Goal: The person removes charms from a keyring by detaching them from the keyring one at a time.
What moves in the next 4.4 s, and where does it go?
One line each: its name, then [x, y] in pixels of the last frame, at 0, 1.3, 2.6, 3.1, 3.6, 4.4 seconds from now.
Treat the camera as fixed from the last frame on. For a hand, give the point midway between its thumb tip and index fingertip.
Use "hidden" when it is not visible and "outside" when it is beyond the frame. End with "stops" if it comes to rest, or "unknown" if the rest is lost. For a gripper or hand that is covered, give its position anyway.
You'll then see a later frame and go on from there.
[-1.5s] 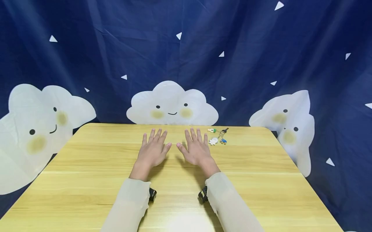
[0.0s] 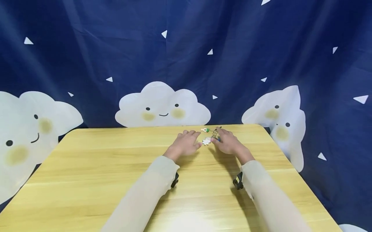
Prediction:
keyring with white astronaut charm and green key: [207, 137] [209, 138] [208, 138] [208, 138] [206, 134] [192, 133]
ring with blue charm and dark key: [217, 135] [217, 138] [217, 137] [214, 135] [208, 131] [189, 131]
left hand: [200, 138] [210, 134] [209, 134] [208, 131] [204, 126] [191, 120]
right hand: [214, 133] [217, 133] [217, 134] [217, 128] [213, 124] [197, 125]

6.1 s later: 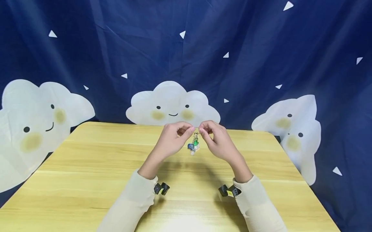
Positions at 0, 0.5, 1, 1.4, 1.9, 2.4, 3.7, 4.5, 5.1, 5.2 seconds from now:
keyring with white astronaut charm and green key: [195, 142] [194, 140] [199, 140] [197, 144] [197, 145] [195, 147] [187, 143] stops
left hand: [194, 130] [191, 129] [192, 128] [192, 131] [192, 133] [191, 133] [187, 127] stops
right hand: [199, 131] [197, 131] [199, 130] [198, 134] [198, 135] [195, 138] [191, 133] stops

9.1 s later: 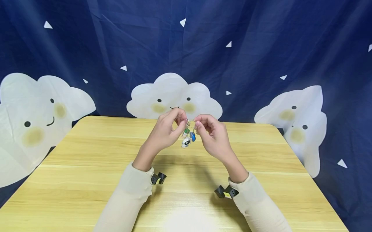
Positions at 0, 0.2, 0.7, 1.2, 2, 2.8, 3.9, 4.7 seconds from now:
keyring with white astronaut charm and green key: [186, 135] [187, 135] [189, 134] [190, 134] [190, 136] [197, 138] [193, 136] [196, 137]
ring with blue charm and dark key: [193, 135] [193, 136] [194, 136] [194, 138] [198, 136] [202, 135] [199, 133] [200, 133]
left hand: [184, 121] [185, 121] [187, 122] [188, 121] [189, 121] [194, 122] [191, 120] [195, 120]
right hand: [194, 123] [194, 123] [195, 124] [195, 124] [198, 124] [203, 121] stops

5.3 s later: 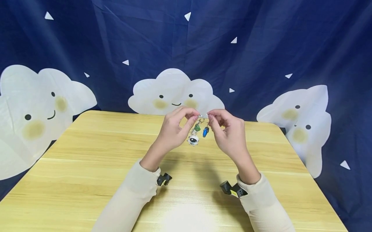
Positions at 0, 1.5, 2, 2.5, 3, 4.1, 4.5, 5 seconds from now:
keyring with white astronaut charm and green key: [195, 132] [198, 134] [196, 135] [204, 135] [198, 132] [204, 134] stops
left hand: [197, 116] [199, 118] [200, 121] [204, 123] [199, 118] [203, 122] [200, 119] [199, 118]

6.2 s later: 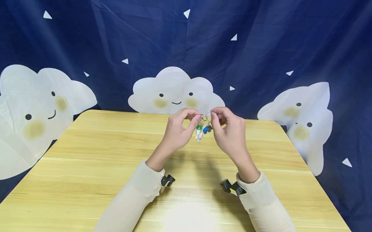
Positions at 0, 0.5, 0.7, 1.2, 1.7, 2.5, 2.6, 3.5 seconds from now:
keyring with white astronaut charm and green key: [199, 130] [198, 131] [198, 131] [198, 132] [196, 131] [192, 129] stops
ring with blue charm and dark key: [208, 128] [206, 128] [206, 129] [208, 127] [209, 128] [208, 139] [207, 138] [203, 136]
left hand: [200, 116] [198, 116] [199, 116] [200, 118] [197, 117] [193, 113] stops
right hand: [212, 113] [210, 114] [210, 114] [212, 113] [211, 117] [207, 132] [206, 131] [202, 129]

